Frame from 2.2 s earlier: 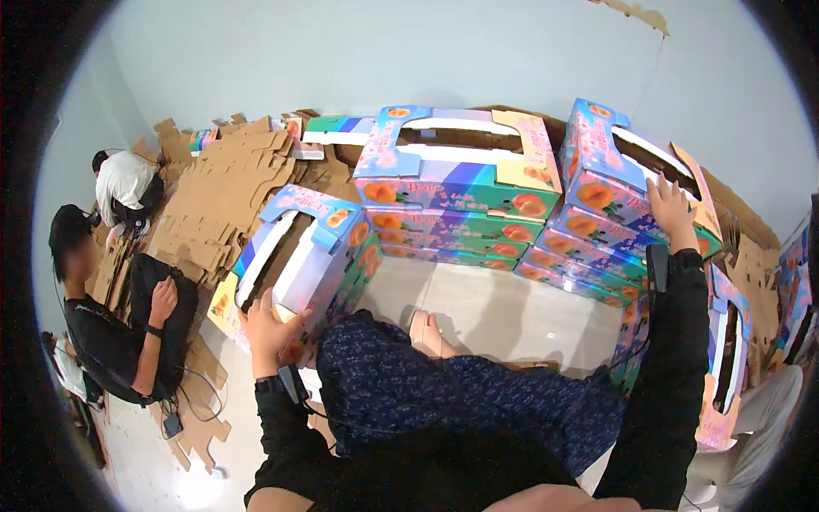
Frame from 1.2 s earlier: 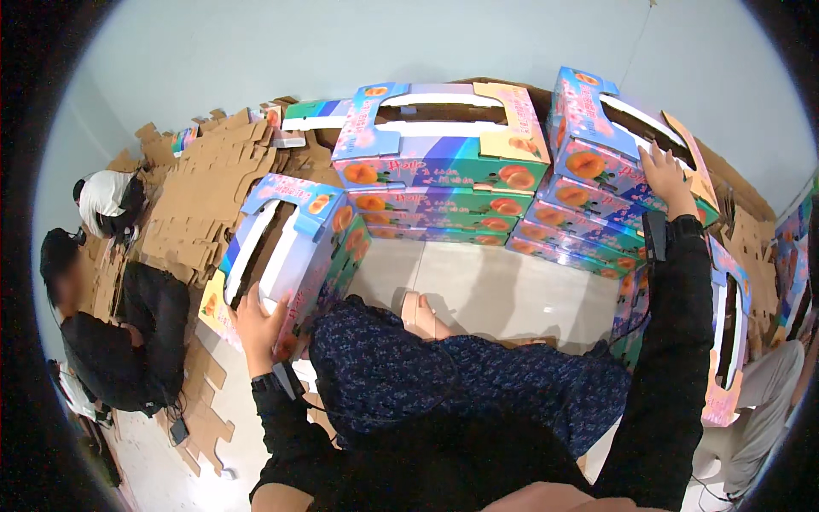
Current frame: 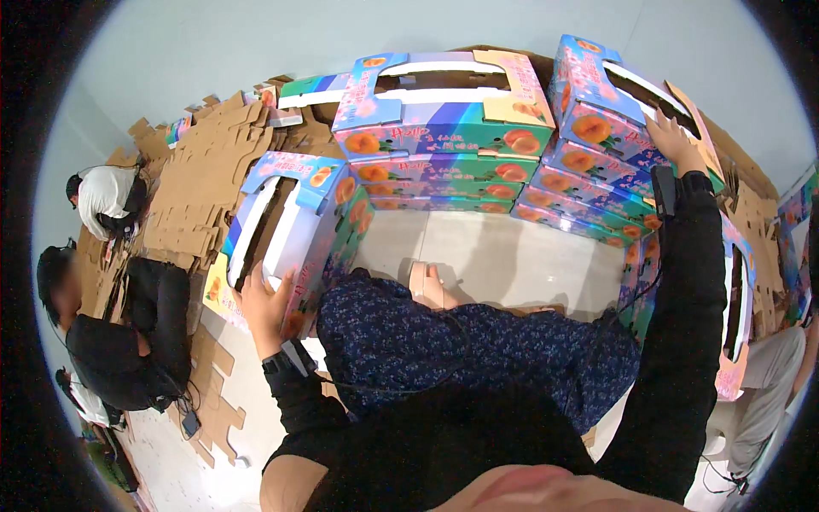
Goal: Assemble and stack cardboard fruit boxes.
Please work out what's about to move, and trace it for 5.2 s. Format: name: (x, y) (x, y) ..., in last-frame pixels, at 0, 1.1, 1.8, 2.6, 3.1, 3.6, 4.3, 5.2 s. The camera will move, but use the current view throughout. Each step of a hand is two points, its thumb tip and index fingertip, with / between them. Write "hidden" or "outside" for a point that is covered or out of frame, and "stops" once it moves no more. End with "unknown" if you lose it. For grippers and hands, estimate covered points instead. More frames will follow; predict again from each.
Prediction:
colorful peach-print cardboard fruit box: (630, 109) (630, 109) (630, 109) (630, 109) (630, 109) (630, 109) (628, 108) (745, 174)
left hand: (290, 273)/(262, 262) (291, 272)/(263, 263) (331, 290)/(326, 291) (477, 269)/(469, 268) (498, 286)/(487, 290) (495, 274)/(482, 280) (499, 269)/(488, 276) (480, 257)/(477, 264)
right hand: (651, 132)/(645, 116) (629, 117)/(665, 95) (538, 296)/(547, 278) (536, 298)/(544, 282) (547, 273)/(556, 241) (640, 144)/(699, 130) (643, 101)/(640, 99) (741, 145)/(755, 169)

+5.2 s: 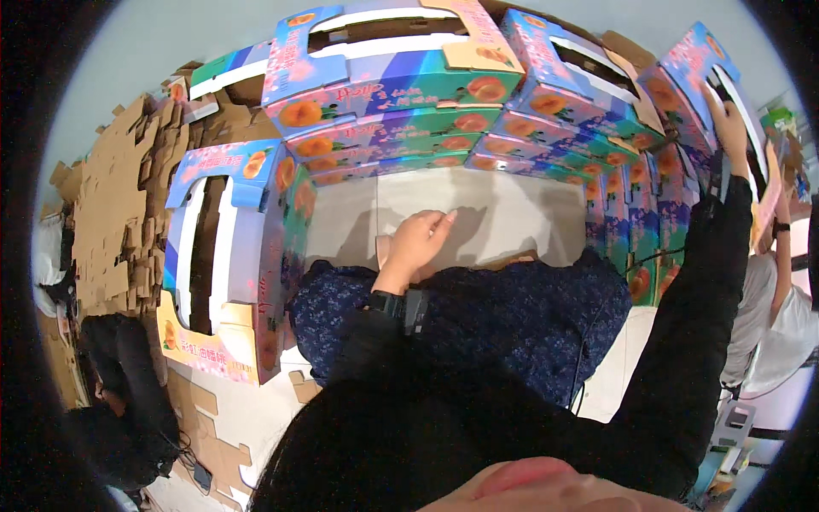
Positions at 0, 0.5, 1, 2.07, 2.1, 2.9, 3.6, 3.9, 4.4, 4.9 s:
colorful peach-print cardboard fruit box: (710, 118) (749, 215) (707, 211) (717, 236) stops
left hand: (451, 219)/(447, 226) (454, 226)/(446, 234) (452, 227)/(442, 234) (440, 213)/(434, 217) (439, 210)/(434, 216) (449, 234)/(441, 235) (450, 236)/(441, 239) (451, 235)/(442, 238) (436, 220)/(425, 184) (235, 242)/(193, 235)
right hand: (707, 93)/(719, 114) (764, 193)/(758, 165) (717, 169)/(723, 179) (474, 262)/(471, 241) (472, 265)/(468, 245) (459, 285)/(455, 275) (447, 303)/(444, 276) (446, 302)/(441, 272) stops

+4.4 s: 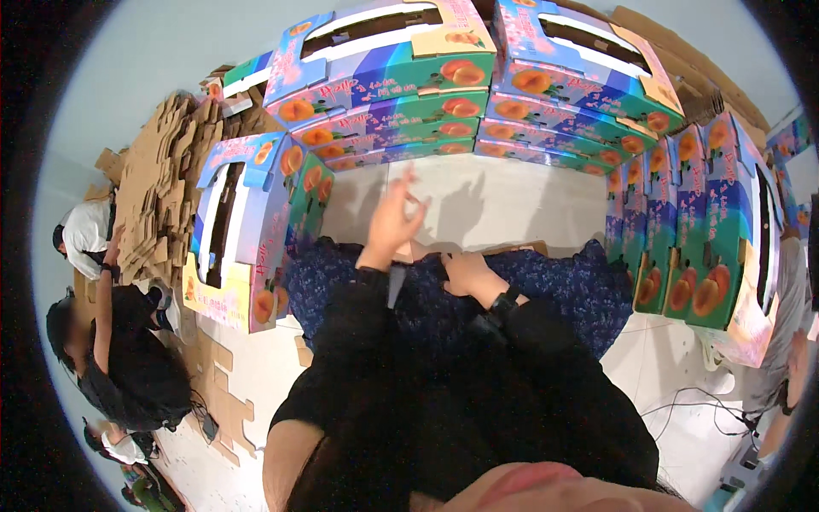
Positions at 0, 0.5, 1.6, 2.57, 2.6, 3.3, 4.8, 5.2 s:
left hand: (425, 203)/(413, 168) (245, 217)/(212, 210) (257, 215)/(228, 217) stops
right hand: (445, 285)/(445, 253) (441, 284)/(446, 253) (443, 282)/(448, 247) (443, 284)/(451, 255) (444, 284)/(452, 256) (447, 297)/(453, 276) (576, 58)/(600, 39) (572, 55)/(584, 52)

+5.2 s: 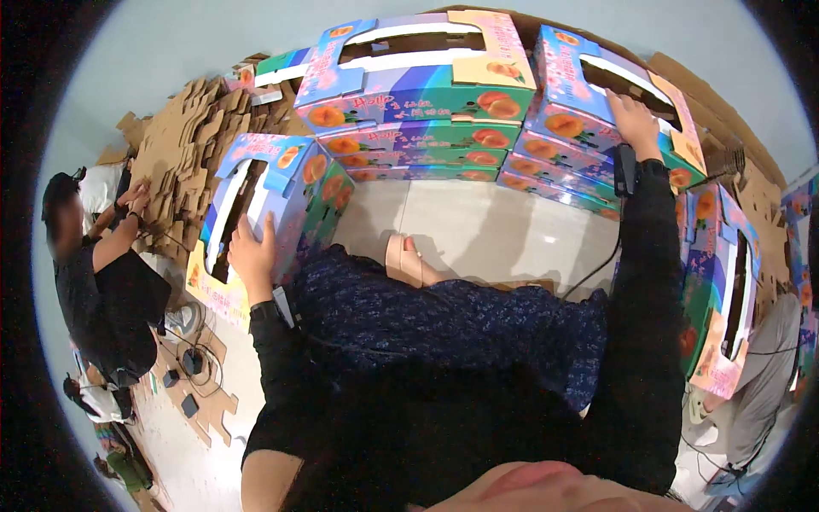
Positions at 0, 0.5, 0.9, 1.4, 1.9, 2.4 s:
left hand: (268, 217)/(241, 215) (266, 219)/(239, 217) (351, 195)/(338, 179) (450, 269)/(438, 265) (477, 292)/(469, 286) (479, 279)/(468, 272)
right hand: (605, 99)/(617, 96) (617, 104)/(610, 86) (610, 100)/(610, 87) (612, 107)/(618, 98) (634, 109)/(629, 93) (504, 45)/(507, 8)

